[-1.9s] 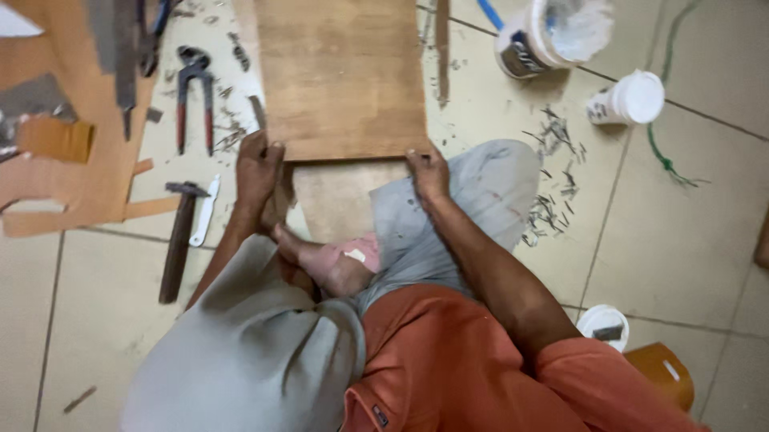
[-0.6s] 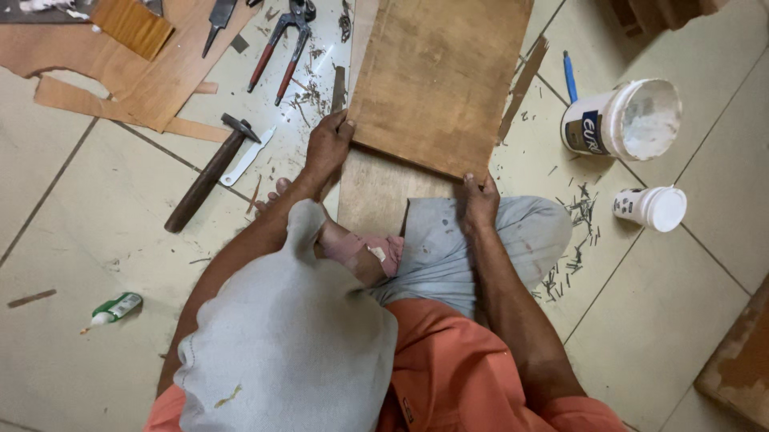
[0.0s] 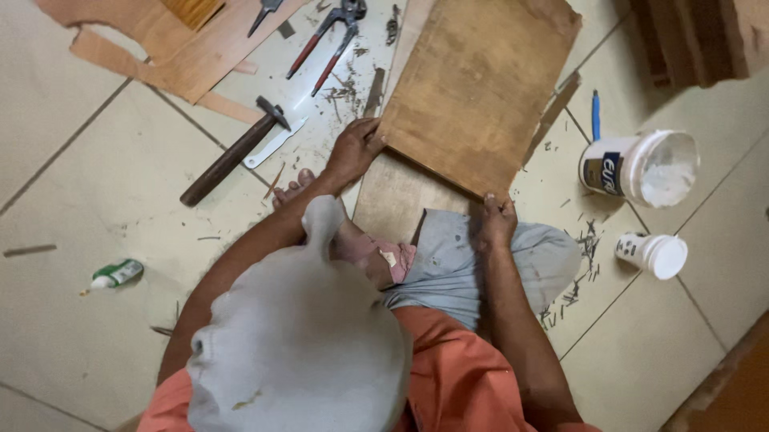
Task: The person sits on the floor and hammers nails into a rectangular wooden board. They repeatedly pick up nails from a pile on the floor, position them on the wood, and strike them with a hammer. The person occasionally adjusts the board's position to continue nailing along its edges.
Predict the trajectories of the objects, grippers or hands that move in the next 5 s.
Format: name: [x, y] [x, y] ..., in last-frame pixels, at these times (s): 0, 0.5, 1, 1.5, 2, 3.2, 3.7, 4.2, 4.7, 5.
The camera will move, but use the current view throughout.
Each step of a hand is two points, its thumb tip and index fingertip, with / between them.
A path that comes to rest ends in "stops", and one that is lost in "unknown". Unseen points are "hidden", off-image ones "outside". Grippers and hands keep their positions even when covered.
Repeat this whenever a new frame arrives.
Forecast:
left hand: [387, 137]/[381, 118] [393, 152]/[381, 138] [392, 161]/[386, 134] [390, 163]/[385, 139] [334, 169]/[340, 145] [293, 166]/[296, 154] [336, 185]/[333, 173] [371, 173]/[366, 151] [395, 150]/[385, 124] [387, 151]/[376, 128]
right hand: [490, 190]/[493, 183] [499, 190]/[499, 188] [495, 189]/[495, 188] [490, 193]/[491, 187] [475, 194]/[491, 189] [521, 310]/[523, 306] [562, 307]/[566, 308] [474, 162]/[479, 149] [412, 128]/[410, 123] [402, 129]/[401, 125]

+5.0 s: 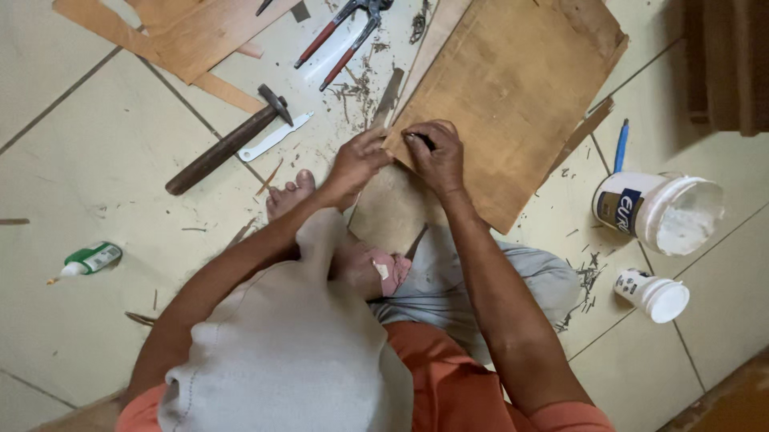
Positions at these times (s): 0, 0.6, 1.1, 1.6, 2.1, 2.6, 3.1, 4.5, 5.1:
rectangular wooden board: [508, 106] [506, 107] [495, 83] [504, 120] stops
hammer with dark wooden handle: [227, 145] [227, 145] [227, 145] [227, 145] [227, 145] [243, 151] [317, 144] [359, 155] [354, 158]
left hand: [392, 155]/[384, 127] [378, 168]/[372, 137] [398, 170]/[398, 134] [367, 169]/[362, 138] [298, 154]/[292, 127] [237, 177]/[224, 160] [299, 180]/[299, 177] [333, 182]/[327, 168] [327, 183]/[322, 175]
right hand: [411, 136]/[410, 132] [408, 139]/[410, 134] [424, 143]/[425, 137] [434, 144]/[440, 137] [424, 141]/[428, 134] [413, 139]/[419, 130] [405, 137]/[412, 125] [411, 137]/[414, 113] [428, 134]/[443, 108]

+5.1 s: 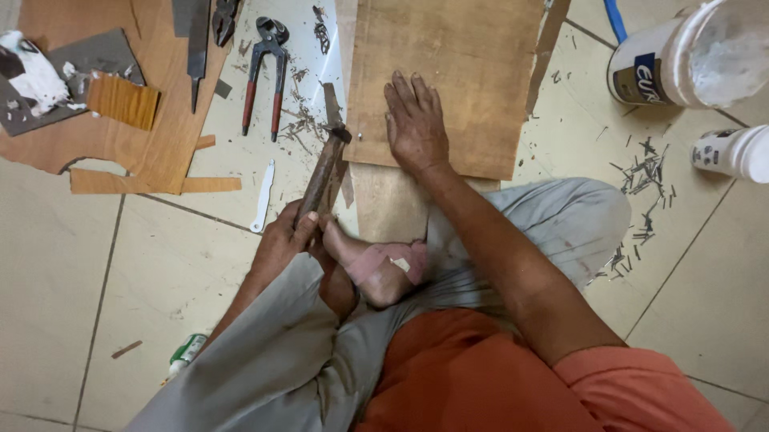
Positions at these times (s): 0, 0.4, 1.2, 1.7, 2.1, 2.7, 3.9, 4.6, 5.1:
hammer with dark wooden handle: [320, 182] [316, 173] [313, 182] [318, 181] [89, 352] [298, 165] outside [300, 191] [185, 212]
left hand: [313, 214]/[312, 206] [308, 217]/[307, 198] [300, 216]/[290, 215] [305, 218]/[293, 204] [232, 268]/[228, 239] [287, 212]/[281, 207] [202, 216]/[208, 199] [273, 220]/[273, 229] [232, 225]/[219, 216]
right hand: [388, 117]/[389, 85] [390, 117]/[389, 85] [388, 118]/[386, 87] [387, 120]/[386, 88] [387, 118]/[385, 88] [385, 119]/[383, 88] [381, 112]/[377, 78] [378, 113]/[375, 81] [445, 127]/[450, 97]

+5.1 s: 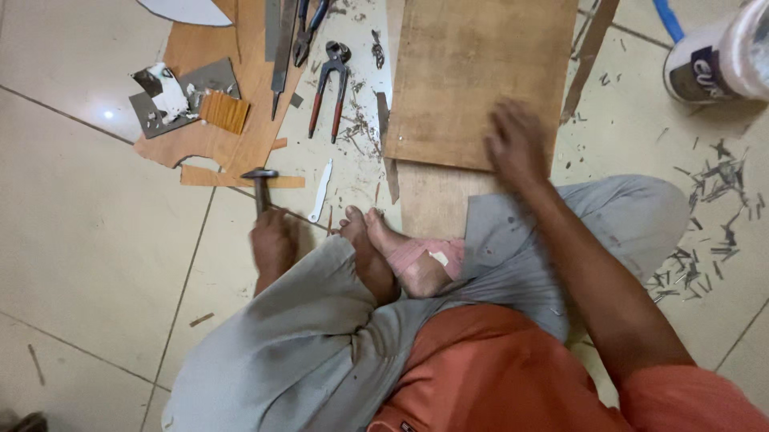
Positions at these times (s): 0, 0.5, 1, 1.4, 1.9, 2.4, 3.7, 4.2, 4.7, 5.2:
rectangular wooden board: [478, 79] [486, 80] [485, 72] [484, 74] [483, 74] [484, 76] [464, 94] [469, 95] stops
flat silvery-white knife blade: [321, 192] [288, 203] [313, 99] [374, 182] [385, 169] hidden [469, 186] stops
left hand: [297, 223]/[288, 215] [281, 195]/[277, 183] [317, 112]/[315, 112] [377, 179]/[365, 181] [387, 160]/[393, 165] [384, 154]/[393, 165] [458, 186]/[466, 193] [457, 188]/[463, 197] [459, 187]/[467, 195] [464, 186]/[470, 194]
right hand: [490, 139]/[495, 112] [527, 149]/[547, 125] [526, 145]/[531, 123] [523, 144]/[529, 122] [526, 144]/[533, 123] [528, 146]/[535, 123] [477, 157]/[483, 138] [475, 157]/[472, 148] stops

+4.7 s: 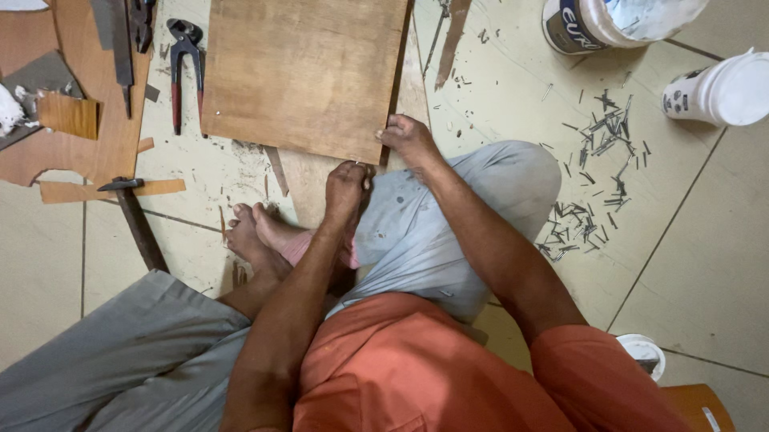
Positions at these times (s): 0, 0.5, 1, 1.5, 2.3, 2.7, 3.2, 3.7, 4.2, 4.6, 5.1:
rectangular wooden board: [304, 72] [311, 69] [309, 78] [310, 79] [328, 63] [330, 64] [317, 70] [285, 63] [278, 42] [306, 56] [304, 65]
flat silvery-white knife blade: [358, 164] [357, 163] [358, 165] [358, 164] hidden hidden [292, 151] [314, 160] [333, 168] [347, 174] [344, 188]
left hand: [361, 165]/[371, 172] [365, 163]/[373, 171] [367, 166]/[374, 172] [367, 163]/[375, 170] [234, 129]/[242, 140] [233, 133]/[239, 142] [300, 151]/[308, 160] [360, 161]/[368, 168] [348, 170]/[355, 174] [324, 179]/[319, 166] [322, 171]/[315, 161]
right hand: [375, 132]/[375, 121] [377, 130]/[374, 119] [379, 130]/[379, 119] [379, 129]/[378, 119] [382, 126]/[381, 118] [384, 128]/[384, 117] [378, 129]/[379, 118] [362, 130]/[367, 121] [357, 130]/[363, 120] [390, 146]/[406, 121] [572, 252]/[579, 244]

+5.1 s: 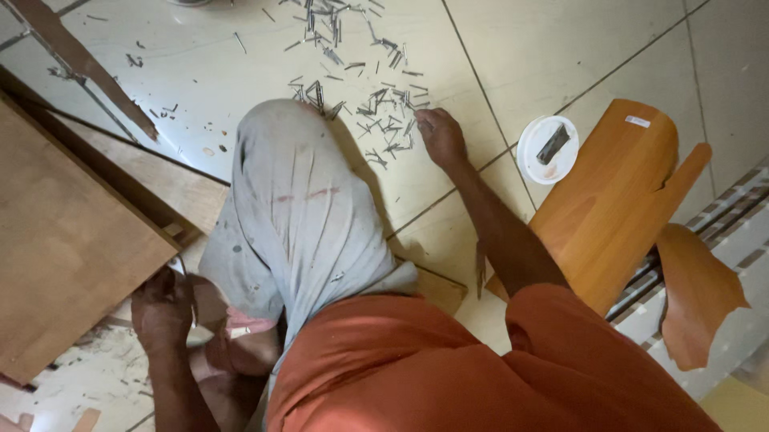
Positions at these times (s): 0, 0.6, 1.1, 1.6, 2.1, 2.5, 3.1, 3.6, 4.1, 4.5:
hammer with dark wooden handle: outside outside outside outside outside outside outside [48, 339] [147, 308] [132, 317]
flat silvery-white knife blade: [186, 286] [188, 301] [175, 289] [90, 357] stops
small metal nail: hidden hidden hidden hidden [181, 191] [166, 214] [164, 215] [160, 222] [155, 229] [154, 228]
left hand: [182, 277]/[170, 276] [181, 284]/[172, 280] [191, 281]/[179, 278] [77, 348]/[78, 344] [121, 422]/outside [125, 428]/outside [49, 419]/[41, 419] [151, 319]/[144, 311] [216, 311]/[183, 305] [202, 316]/[180, 309]
right hand: [419, 122]/[416, 111] [410, 135]/[412, 135] [406, 113]/[409, 107] [392, 84]/[390, 84] [179, 196]/[174, 190] [167, 217]/[160, 212] [164, 218]/[156, 213] [168, 223]/[157, 221] [171, 228]/[138, 220] [166, 227]/[145, 216]

